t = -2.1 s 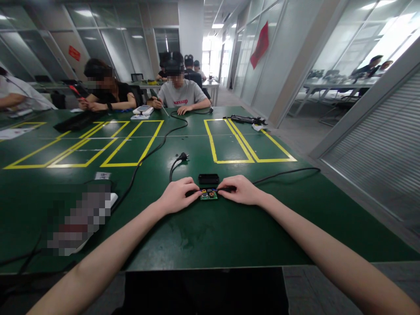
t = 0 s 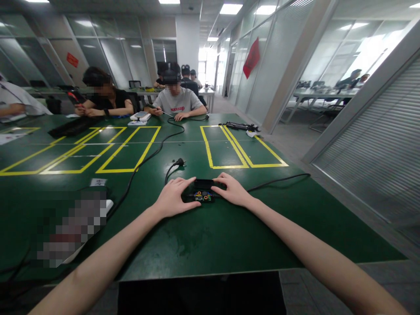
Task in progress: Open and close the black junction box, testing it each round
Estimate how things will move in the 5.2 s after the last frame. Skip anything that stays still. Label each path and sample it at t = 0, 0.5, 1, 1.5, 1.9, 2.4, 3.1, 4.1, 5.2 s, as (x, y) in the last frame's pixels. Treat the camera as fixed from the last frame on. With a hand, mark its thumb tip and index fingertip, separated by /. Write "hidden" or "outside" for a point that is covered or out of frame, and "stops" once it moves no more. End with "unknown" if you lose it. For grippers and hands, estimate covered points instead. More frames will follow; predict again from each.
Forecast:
black junction box lid: (204, 185) (204, 186) (203, 187) (203, 186) (203, 187) (204, 193) (204, 193) (202, 191) (204, 198)
left hand: (198, 204)/(197, 182) (197, 204)/(198, 178) (197, 203)/(198, 183) (197, 203)/(200, 183) (197, 203)/(200, 183) (197, 204)/(199, 189) (198, 200)/(199, 191) (200, 198)/(203, 187) (202, 209)/(210, 188)
right hand: (212, 187)/(210, 183) (211, 189)/(209, 181) (211, 189)/(211, 185) (210, 189)/(211, 185) (210, 190)/(211, 186) (216, 194)/(211, 192) (207, 200)/(203, 191) (211, 198)/(201, 197) (208, 194)/(204, 194)

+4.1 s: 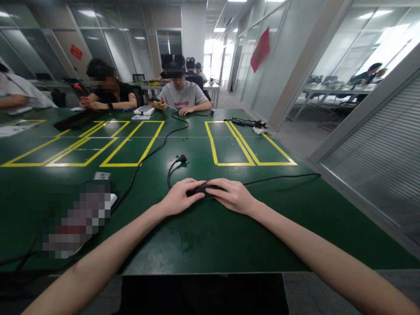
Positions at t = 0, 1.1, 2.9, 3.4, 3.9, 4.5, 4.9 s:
black junction box with circuit board and power cord: (205, 190) (208, 197) (260, 152) (278, 155) (274, 161) stops
black junction box lid: (205, 187) (208, 195) (259, 150) (278, 154) (274, 159) hidden hidden
left hand: (203, 194)/(207, 183) (205, 206)/(214, 185) (201, 193)/(205, 186) (200, 195)/(203, 190) (199, 196)/(203, 192) stops
right hand: (214, 195)/(204, 193) (211, 191)/(208, 191) (261, 149)/(264, 155) (274, 155)/(279, 157) (272, 160)/(274, 159) (271, 160)/(276, 157) (265, 161)/(271, 161)

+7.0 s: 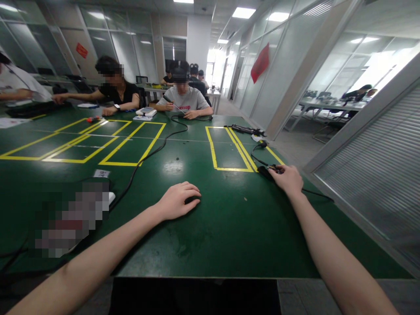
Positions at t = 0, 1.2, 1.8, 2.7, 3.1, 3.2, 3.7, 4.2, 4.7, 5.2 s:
black junction box with circuit board and power cord: (274, 171) (212, 205) (210, 202) (210, 202) (209, 204) (209, 203) stops
left hand: (199, 201)/(201, 200) (206, 214)/(206, 203) (203, 206)/(204, 201) (206, 219)/(209, 196) (206, 214)/(208, 196) (205, 211)/(208, 194) (207, 210)/(207, 190) (202, 199)/(201, 199) stops
right hand: (269, 169)/(274, 168) (214, 208)/(209, 203) (210, 206)/(207, 199) (211, 205)/(205, 199) (210, 208)/(205, 201) (209, 207)/(204, 199) (209, 206)/(204, 199) (212, 198)/(208, 196) (214, 196)/(218, 202) (210, 206)/(216, 198)

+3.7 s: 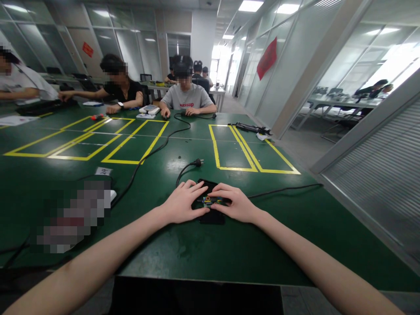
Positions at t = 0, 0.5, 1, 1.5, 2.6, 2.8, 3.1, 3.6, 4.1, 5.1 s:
left hand: (208, 210)/(209, 189) (203, 199)/(202, 199) (202, 198)/(201, 201) (201, 197)/(201, 199) (202, 203)/(203, 207) (200, 196)/(200, 199) (199, 198)/(199, 201) (199, 198)/(201, 199) (199, 205)/(199, 198) (199, 204)/(199, 199)
right hand: (211, 206)/(205, 199) (214, 198)/(210, 196) (215, 196)/(220, 202) (212, 206)/(218, 198) (222, 203)/(225, 206) (219, 200)/(222, 203) (215, 207)/(221, 203) (217, 199)/(218, 201) (218, 197)/(219, 199) (223, 202)/(222, 206)

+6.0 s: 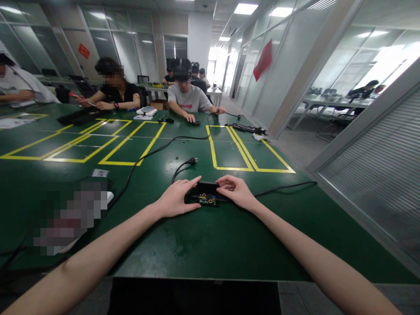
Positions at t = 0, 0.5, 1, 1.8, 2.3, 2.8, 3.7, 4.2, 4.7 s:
black junction box lid: (207, 187) (207, 189) (208, 189) (207, 200) (206, 201) (204, 198) (205, 199) (209, 203) (212, 200)
left hand: (199, 206)/(203, 177) (199, 206)/(204, 181) (199, 205)/(205, 181) (207, 207)/(202, 201) (209, 209)/(201, 203) (205, 206)/(203, 196) (205, 205)/(192, 206) (204, 213)/(213, 195) (204, 206)/(212, 193)
right hand: (215, 190)/(215, 185) (216, 194)/(215, 189) (218, 193)/(215, 189) (207, 209)/(205, 199) (206, 211)/(205, 199) (206, 208)/(202, 194) (203, 206)/(208, 203) (209, 192)/(214, 205) (203, 211)/(205, 196)

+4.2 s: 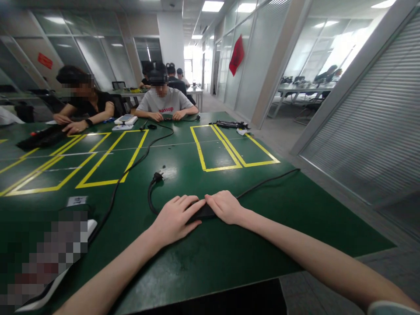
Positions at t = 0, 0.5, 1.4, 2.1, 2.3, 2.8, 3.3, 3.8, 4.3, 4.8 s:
black junction box with circuit board and power cord: (203, 212) (205, 208) (201, 209) (248, 154) (248, 157) (253, 158) (256, 160) (261, 158) (260, 159) (257, 160)
black junction box lid: (203, 210) (205, 207) (201, 207) (248, 153) (248, 155) (253, 156) (258, 155) (262, 156) hidden hidden
left hand: (200, 221)/(206, 202) (198, 214)/(204, 200) (198, 212)/(198, 197) (189, 207)/(199, 193) (188, 208)/(198, 193) (189, 209)/(198, 195) (189, 210)/(198, 197) (189, 210)/(198, 197) (190, 211)/(197, 203) (191, 211)/(198, 204)
right hand: (202, 198)/(209, 210) (198, 220)/(198, 203) (199, 212)/(191, 208) (245, 155)/(245, 149) (246, 158)/(246, 151) (250, 160)/(250, 152) (262, 155)/(262, 153) (255, 158)/(258, 155) (252, 160)/(256, 157) (252, 162)/(256, 159)

